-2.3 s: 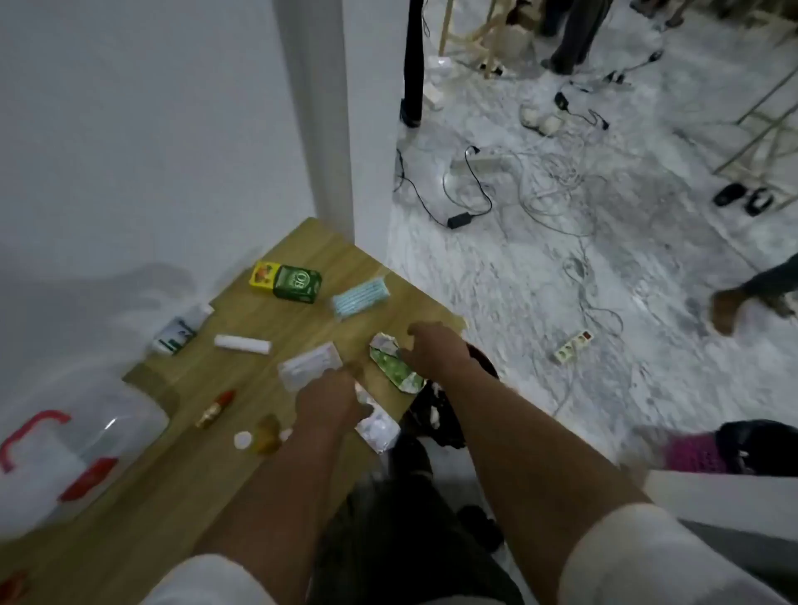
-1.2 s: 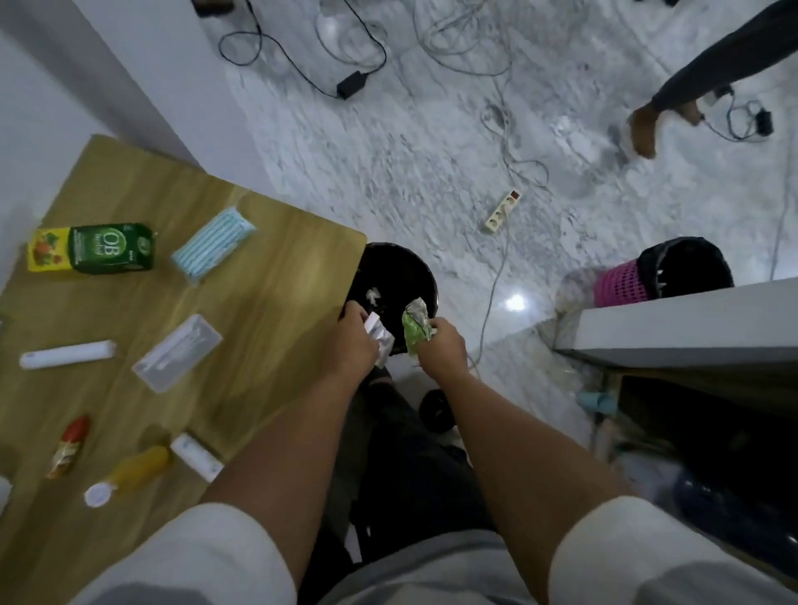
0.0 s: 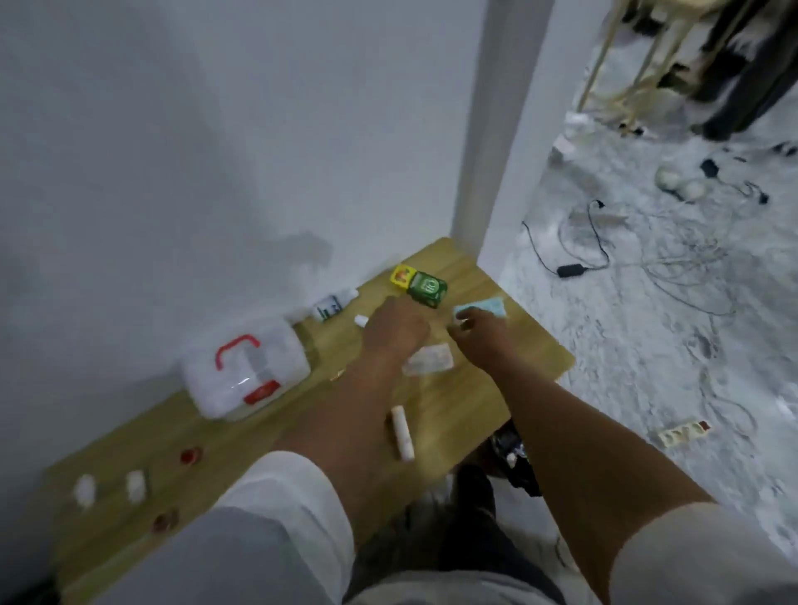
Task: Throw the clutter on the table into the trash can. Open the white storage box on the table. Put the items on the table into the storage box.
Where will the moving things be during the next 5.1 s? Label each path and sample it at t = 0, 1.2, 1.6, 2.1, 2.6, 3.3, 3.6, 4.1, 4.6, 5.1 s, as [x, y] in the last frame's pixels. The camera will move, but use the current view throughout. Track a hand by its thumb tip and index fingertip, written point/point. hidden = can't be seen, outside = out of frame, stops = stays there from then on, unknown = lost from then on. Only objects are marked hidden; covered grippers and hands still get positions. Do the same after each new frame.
white first aid box with red handle: [246, 368] [281, 438] [290, 464] [291, 476] [295, 487] [300, 512] [303, 509] [304, 468] stops
green and yellow carton: [419, 284] [419, 284] [419, 284] [419, 284] [419, 284] [419, 284] [419, 284] [419, 284] [406, 287] [393, 294]
left hand: [422, 323]/[416, 319] [241, 463]/[194, 452] [249, 492]/[203, 479] [248, 495]/[203, 483] [256, 508]/[212, 494] [247, 552]/[207, 509] [295, 531]/[239, 506] [298, 520]/[233, 481] [298, 509]/[239, 478] [300, 513]/[233, 468]
right hand: [448, 330]/[458, 322] [293, 437]/[307, 402] [305, 464]/[315, 431] [303, 480]/[308, 462] [316, 526]/[303, 477] [316, 503]/[302, 494] [255, 424]/[262, 407] [298, 354]/[310, 340] [423, 314]/[426, 285] [412, 318]/[420, 296]

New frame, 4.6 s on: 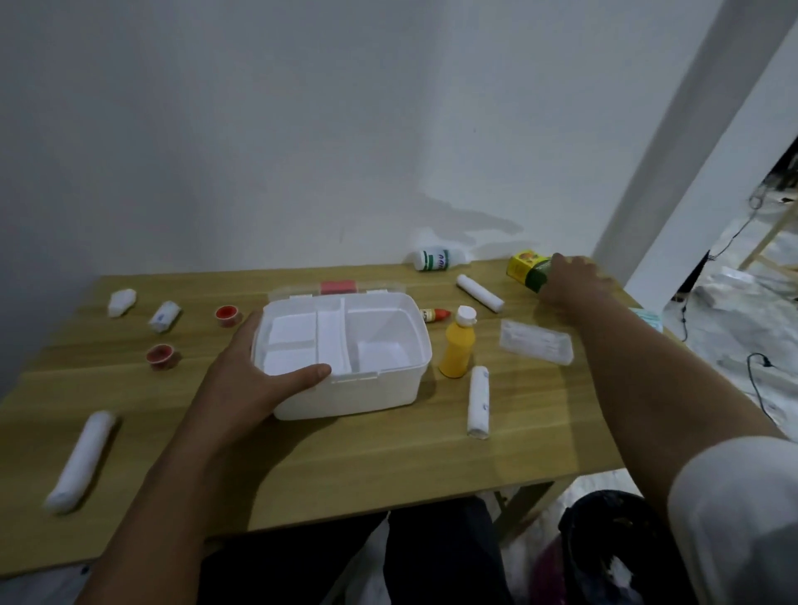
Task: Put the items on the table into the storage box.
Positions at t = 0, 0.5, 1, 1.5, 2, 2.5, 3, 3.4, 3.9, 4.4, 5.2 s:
green and yellow carton: [531, 269] [522, 250] [402, 322] [360, 347] [368, 343] stops
clear plastic case: [536, 342] [536, 342] [536, 342] [536, 342] [536, 342] [524, 339] [422, 283] [365, 337] [367, 347] [367, 347] hidden
pack of blue face masks: [648, 319] [648, 319] [648, 319] [648, 319] [648, 319] [648, 319] [648, 319] [648, 319] [648, 319] [610, 320] [390, 353]
left hand: [324, 369]/[278, 302] [325, 375]/[276, 302] [332, 372]/[295, 302] [332, 374]/[294, 302] [331, 371]/[294, 302] [331, 369]/[294, 304] [332, 370]/[293, 304] [331, 372]/[291, 304] [330, 367]/[293, 301] stops
right hand: [547, 294]/[560, 267] [539, 278]/[556, 262] [438, 322]/[436, 293] [367, 361]/[366, 345] [405, 271]/[406, 268] [542, 361]/[544, 336] [452, 305]/[456, 268] [373, 359]/[372, 311] [384, 320]/[387, 286] [615, 333]/[623, 305] [419, 345]/[395, 318]

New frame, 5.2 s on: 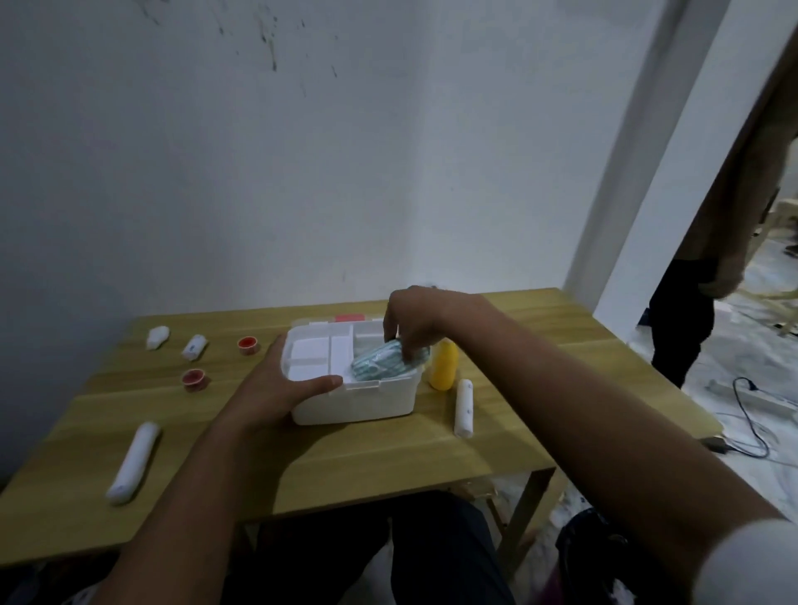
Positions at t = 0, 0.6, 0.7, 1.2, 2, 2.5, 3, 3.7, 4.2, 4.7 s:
pack of blue face masks: [387, 361] [364, 371] [359, 376] hidden hidden hidden hidden hidden hidden hidden
yellow bottle with white cap: [443, 362] [443, 362] [443, 362] [443, 362] [397, 314] [387, 327] stops
white bottle with green label: [424, 294] [424, 294] [424, 294] [424, 294] hidden hidden [427, 293] [429, 271] [407, 330] [402, 335]
left hand: [342, 378]/[311, 325] [342, 376]/[309, 327] [340, 377]/[309, 328] [339, 376]/[308, 326] [339, 373]/[310, 326] [340, 365]/[310, 319] [345, 347]/[315, 302] [341, 370]/[307, 309] [336, 370]/[310, 311] [331, 364]/[304, 308]
right hand: [410, 358]/[390, 338] [377, 376]/[373, 367] [373, 370]/[376, 371] [435, 291]/[435, 293] [403, 300]/[400, 286] [387, 287]/[399, 290] [440, 304]/[434, 291] [438, 268]/[444, 257] [412, 322]/[418, 307] [441, 332]/[435, 324]

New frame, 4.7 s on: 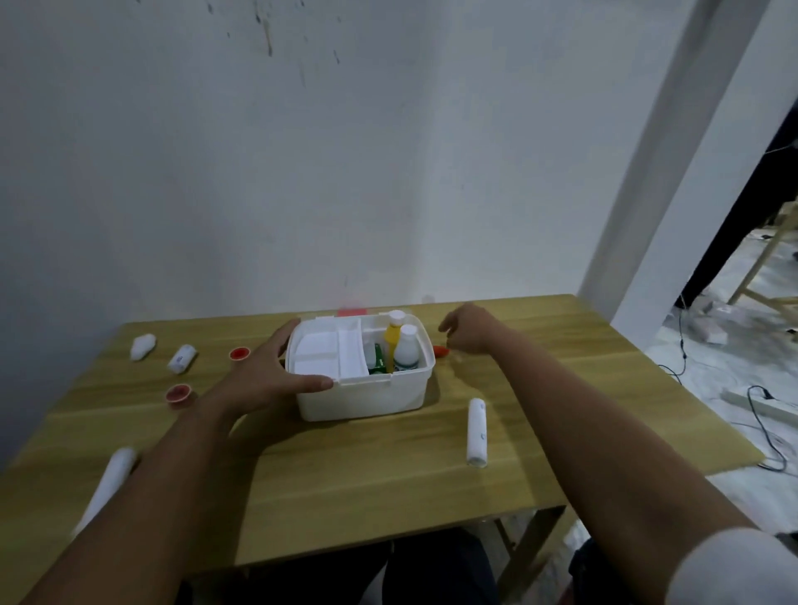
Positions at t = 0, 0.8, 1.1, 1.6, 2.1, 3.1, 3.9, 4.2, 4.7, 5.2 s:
small bottle with red cap: [440, 352] [392, 327] [391, 342] [390, 366] stops
white bandage roll: [472, 330] [472, 330] [472, 330] [472, 330] [458, 320] [440, 296] [413, 321] [413, 329] [420, 357] hidden
white bandage roll: [476, 430] [476, 430] [476, 430] [476, 430] [473, 369] [431, 317] [402, 344] [406, 342] [406, 359] hidden
left hand: [330, 383]/[302, 318] [341, 377]/[320, 324] [345, 378]/[321, 323] [344, 378]/[317, 319] [342, 378]/[316, 320] [343, 378]/[320, 321] [343, 378]/[320, 324] [342, 377]/[319, 323] [343, 378]/[319, 325] [182, 395]/[181, 363]
right hand: [450, 344]/[444, 335] [397, 319]/[397, 311] [392, 356]/[386, 344] [450, 341]/[474, 336] [453, 358]/[459, 337] [421, 294]/[442, 298] [400, 333]/[422, 331] [396, 344]/[416, 328] [386, 335]/[415, 299] [386, 381]/[412, 312]

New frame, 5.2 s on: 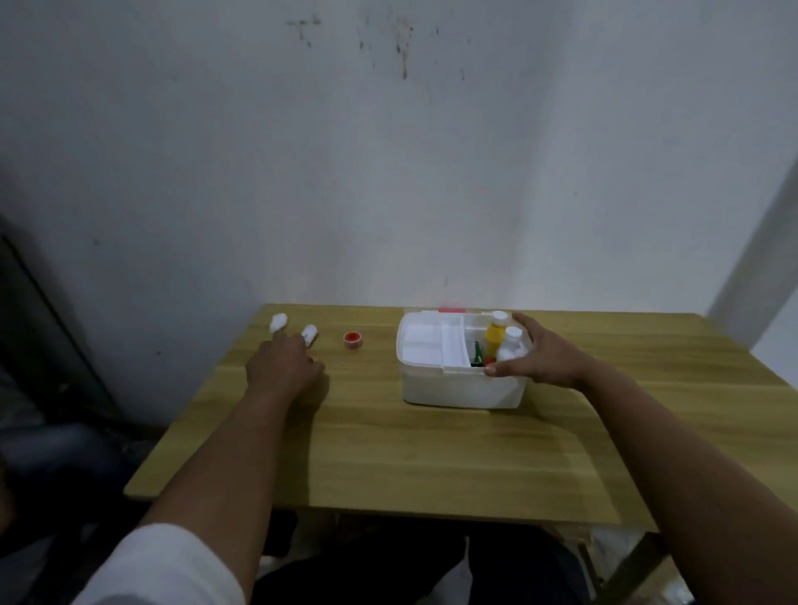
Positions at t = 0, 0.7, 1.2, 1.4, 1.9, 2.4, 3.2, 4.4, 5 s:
red tape roll: [353, 338] [364, 339] [428, 328] [432, 339] [430, 350] stops
long white cotton roll: [256, 430] [256, 430] [256, 430] [256, 430] [256, 430] [260, 433] [456, 343] stops
left hand: [310, 364]/[309, 338] [363, 338]/[358, 345] [438, 328]/[429, 314] [439, 339]/[432, 324] [440, 342]/[423, 323] [275, 416]/[256, 407] [453, 307]/[434, 319] [317, 334]/[309, 326] [325, 332]/[322, 328]

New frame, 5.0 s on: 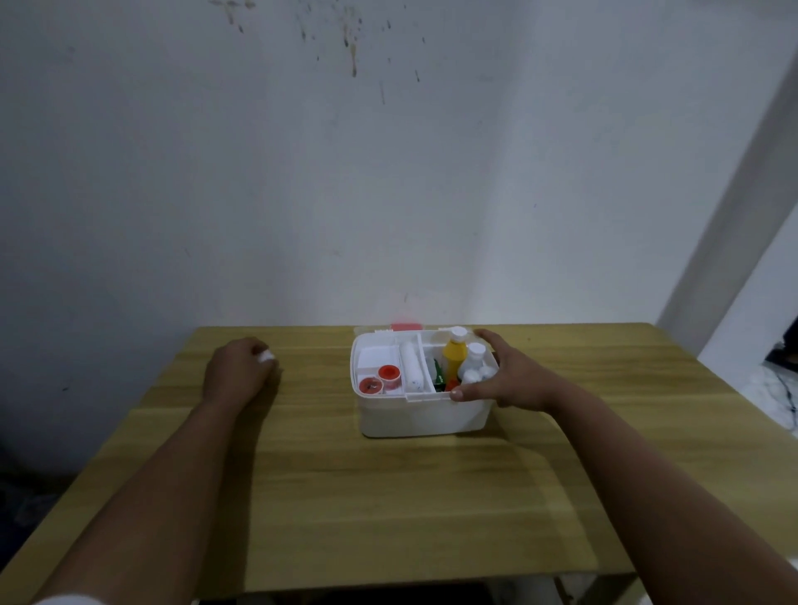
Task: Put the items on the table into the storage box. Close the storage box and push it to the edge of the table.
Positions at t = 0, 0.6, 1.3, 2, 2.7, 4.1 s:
white first aid box with red handle: [423, 382] [423, 382] [423, 382] [426, 387] [432, 405] [429, 323]
red tape roll: [370, 385] [370, 385] [370, 385] [370, 385] [370, 385] [384, 321]
red tape roll: [389, 374] [389, 374] [389, 374] [389, 374] [389, 374] [399, 316]
small white gauze roll: [267, 357] [316, 358] [378, 361] [378, 361] hidden hidden
left hand: [270, 360]/[266, 355] [394, 346]/[381, 347] [363, 318]/[361, 343] [366, 266]/[363, 280] [381, 339]/[360, 317] [416, 343]/[390, 288]
right hand: [453, 397]/[471, 330] [451, 399]/[472, 331] [486, 312]/[469, 342] [478, 271]/[467, 297] [495, 341]/[493, 330] [438, 343]/[475, 288]

